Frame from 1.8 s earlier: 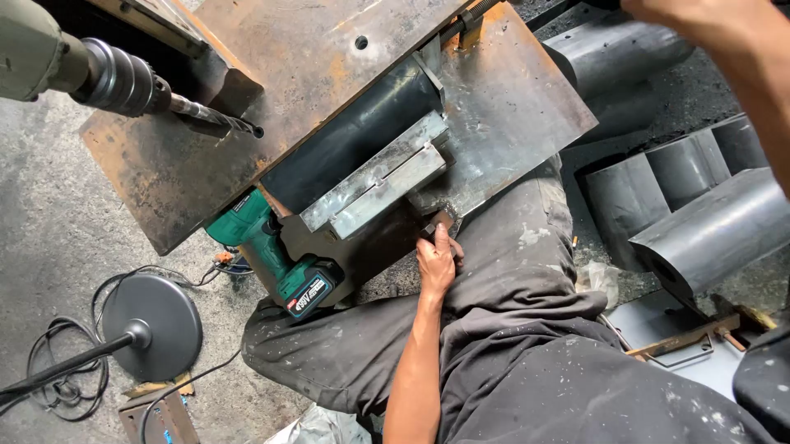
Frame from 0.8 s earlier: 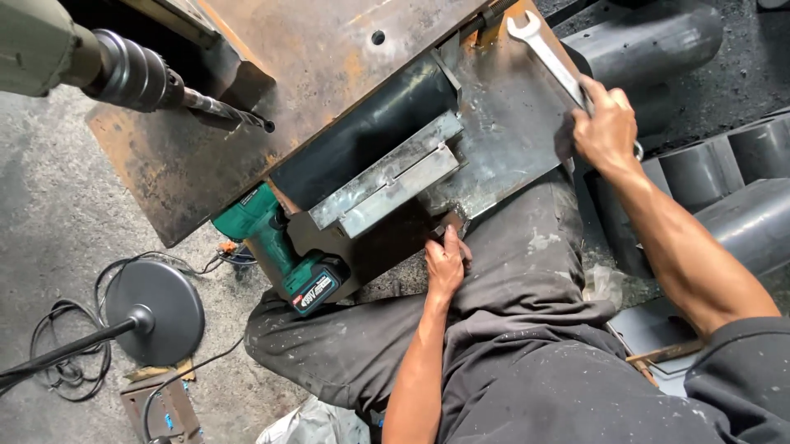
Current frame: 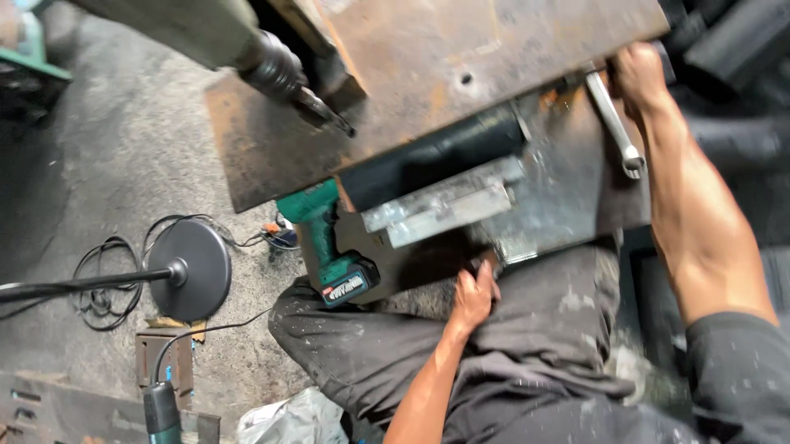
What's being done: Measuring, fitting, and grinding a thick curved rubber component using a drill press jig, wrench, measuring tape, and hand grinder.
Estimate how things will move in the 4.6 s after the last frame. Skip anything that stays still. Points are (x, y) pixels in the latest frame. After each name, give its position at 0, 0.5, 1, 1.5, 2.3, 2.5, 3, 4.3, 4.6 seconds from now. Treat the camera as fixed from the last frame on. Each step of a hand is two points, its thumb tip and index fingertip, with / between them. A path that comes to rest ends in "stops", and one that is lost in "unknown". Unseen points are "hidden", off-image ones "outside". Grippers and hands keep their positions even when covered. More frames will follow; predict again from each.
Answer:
long dark hex clamp bolt: (578, 79) (568, 73) (555, 76) (558, 83) (592, 81) (588, 85) (578, 79) stops
small flat metal spacer plate: (521, 123) (521, 123) (521, 123) (521, 123) (521, 123) (521, 123) (521, 123) hidden (549, 4)
right hand: (617, 42)/(609, 67) (604, 46)/(600, 68) (591, 47)/(589, 66) (589, 59)/(581, 59) (629, 56)/(618, 58) (629, 60)/(619, 72) (554, 104)/(568, 88) unknown

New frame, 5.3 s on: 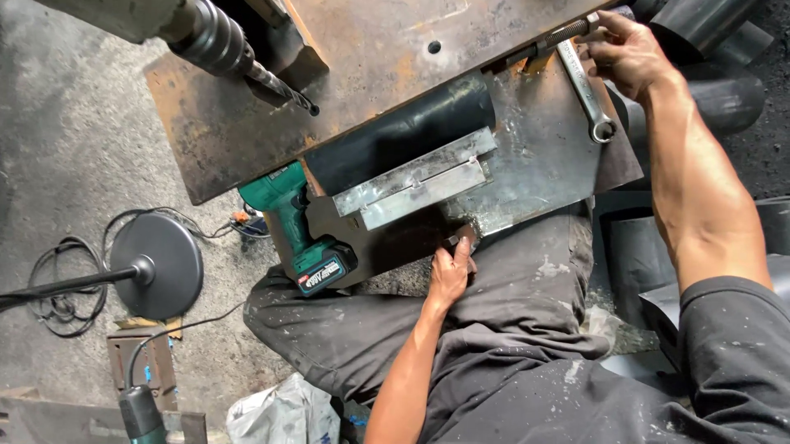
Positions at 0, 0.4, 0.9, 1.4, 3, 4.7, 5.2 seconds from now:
silver combination wrench: (583, 86) (583, 115) (590, 251) (536, 245) (442, 290) hidden (545, 228)
long dark hex clamp bolt: (452, 243) (441, 252) (443, 232) (435, 234) (419, 237) (434, 220) (435, 226)
left hand: (467, 239)/(468, 262) (454, 252)/(460, 261) (438, 253)/(468, 254) (429, 253)/(460, 248) (428, 252)/(444, 261) (424, 239)/(464, 236) (425, 242)/(465, 235)
right hand: (591, 35)/(587, 24) (587, 106)/(600, 103) (656, 266)/(650, 245) (590, 242)/(587, 232) (536, 322)/(553, 319) unknown

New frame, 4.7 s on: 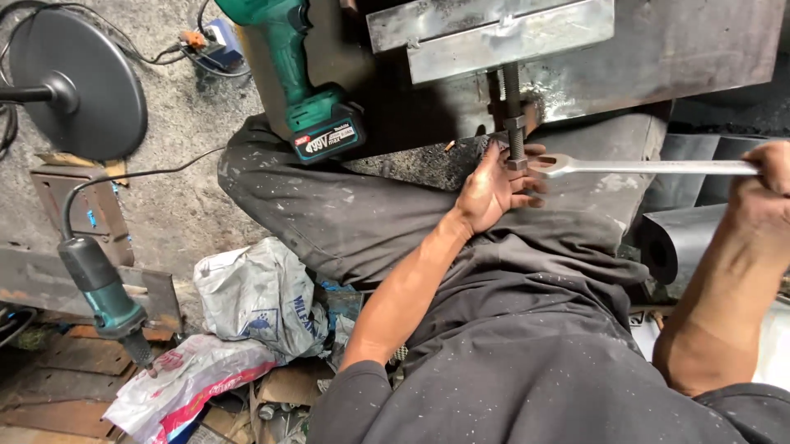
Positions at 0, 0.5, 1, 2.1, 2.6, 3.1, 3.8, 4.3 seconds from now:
silver combination wrench: hidden (635, 165) (613, 182) (468, 280) (589, 200) (655, 155) (648, 170) (655, 176)
long dark hex clamp bolt: (513, 117) (512, 127) (507, 130) (514, 134) (504, 124) stops
left hand: (492, 140)/(541, 149) (494, 144)/(544, 149) (493, 147)/(537, 154) (493, 152)/(538, 170) (490, 146)/(536, 154) (494, 148)/(538, 146) stops

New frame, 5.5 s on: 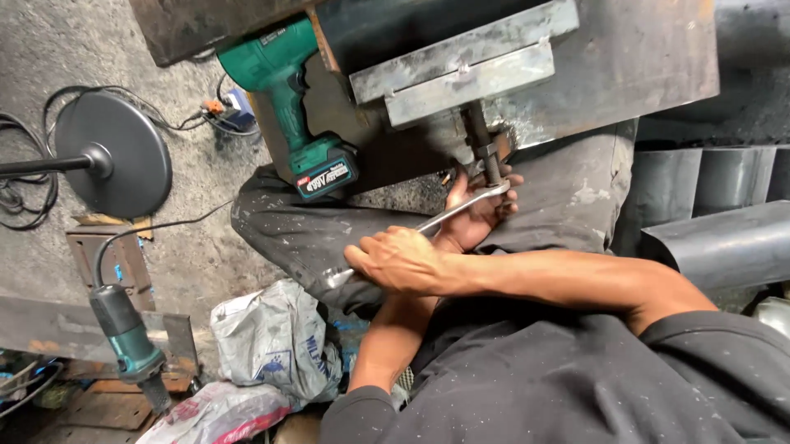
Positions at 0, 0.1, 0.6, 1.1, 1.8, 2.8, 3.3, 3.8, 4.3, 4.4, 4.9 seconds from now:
silver combination wrench: (426, 227) (433, 228) (498, 262) (625, 170) (450, 232) outside (745, 145) (661, 159) outside outside hidden
long dark hex clamp bolt: (483, 146) (485, 144) (488, 139) (485, 136) (486, 138) (520, 125) (522, 135) (509, 143) (504, 150) (504, 148) (500, 136)
left hand: (460, 166)/(507, 169) (459, 163)/(510, 167) (460, 157)/(515, 161) (466, 154)/(520, 157) (468, 159)/(512, 163) (542, 131)/(530, 162) (512, 149)/(534, 152) (502, 168)/(527, 169) (502, 173)/(522, 175) (502, 174)/(519, 174) (496, 162)/(515, 160)
right hand: (366, 270)/(366, 258) (372, 283)/(374, 265) (503, 301)/(482, 255) (768, 142)/(753, 184) (401, 298)/(398, 277) outside outside/(777, 190) (638, 231)/(641, 240) (753, 107)/(754, 138) (781, 15)/(789, 42) outside

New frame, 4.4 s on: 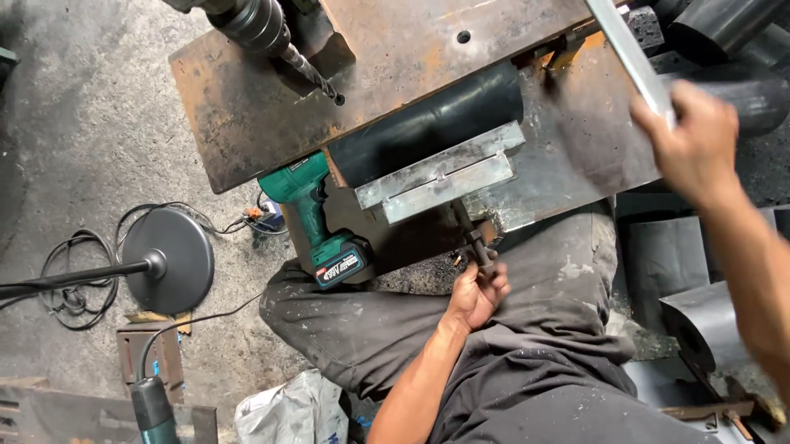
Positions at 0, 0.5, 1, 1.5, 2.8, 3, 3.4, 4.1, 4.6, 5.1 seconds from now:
welded silver metal clamp bracket: (443, 173) (443, 173) (443, 173) (443, 173) (425, 167) (422, 162) (439, 140) hidden hidden hidden
long dark hex clamp bolt: (474, 238) (469, 228) (455, 229) (449, 236) (455, 249) (451, 247) (441, 237) (432, 250) (440, 242) (501, 257)
left hand: (475, 260)/(493, 258) (471, 250)/(487, 246) (426, 261)/(429, 258) (389, 257)/(390, 250) (408, 211)/(402, 159) (412, 206)/(411, 147) (422, 187)/(428, 120) unknown
right hand: (642, 119)/(665, 133) (621, 57)/(635, 53) (478, 234)/(459, 259) (486, 246)/(466, 271) (468, 258)/(461, 261) (470, 245)/(443, 258) (460, 249)/(440, 264) (451, 264)/(428, 274) (454, 277)/(453, 272) (491, 90)/(500, 74)

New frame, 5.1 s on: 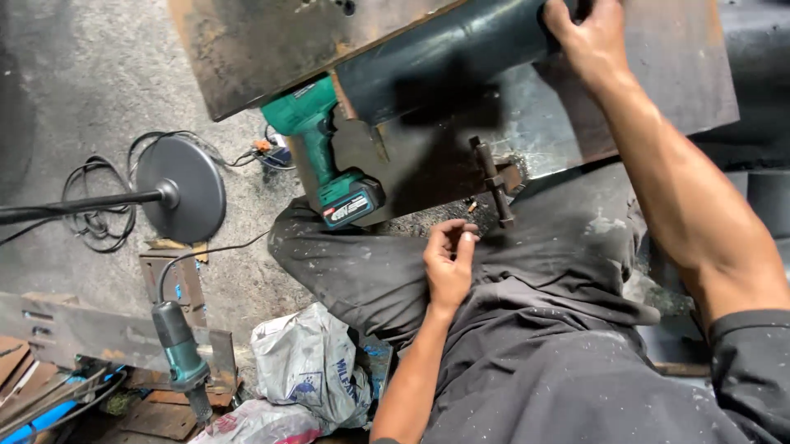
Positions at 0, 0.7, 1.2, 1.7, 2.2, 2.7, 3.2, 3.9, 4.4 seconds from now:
thick curved black rubber block: (451, 55) (583, 92) (697, 156) (736, 161) (749, 139) (719, 149) (736, 139) (719, 136) (726, 138)
left hand: (469, 235)/(464, 224) (486, 146)/(442, 113) (633, 171)/(597, 132) outside (716, 153)/(687, 111) (610, 168)/(583, 128) (594, 168)/(574, 119) (590, 168)/(568, 119) (593, 171)/(575, 122)
right hand: (550, 14)/outside (695, 135)/(692, 120) outside/(785, 200) outside/(745, 211) outside outside (681, 83)/(669, 62) (653, 118)/(662, 82) outside

